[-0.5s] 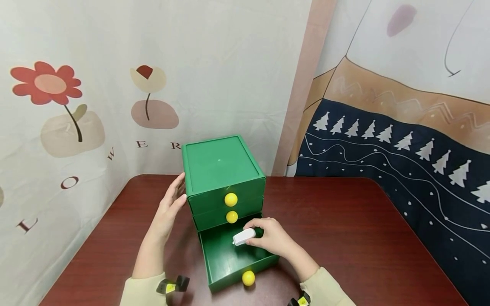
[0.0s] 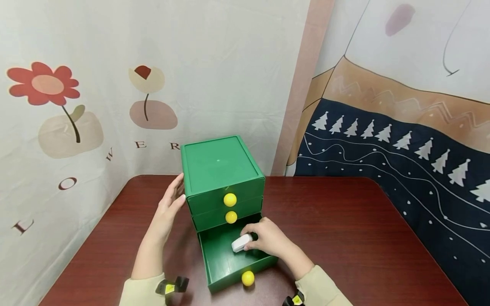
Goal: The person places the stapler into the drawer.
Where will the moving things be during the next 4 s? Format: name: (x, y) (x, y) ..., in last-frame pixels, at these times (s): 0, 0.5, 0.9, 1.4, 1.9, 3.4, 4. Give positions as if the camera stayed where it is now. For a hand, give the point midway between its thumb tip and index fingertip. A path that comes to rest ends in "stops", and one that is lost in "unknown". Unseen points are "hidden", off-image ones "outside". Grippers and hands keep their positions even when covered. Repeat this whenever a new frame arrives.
green drawer with yellow knob: (238, 254) (238, 254) (238, 254) (238, 254) (238, 254) (232, 236) (229, 230)
right hand: (236, 244) (236, 240) (240, 238) (247, 277) (243, 286) (226, 244) (223, 235)

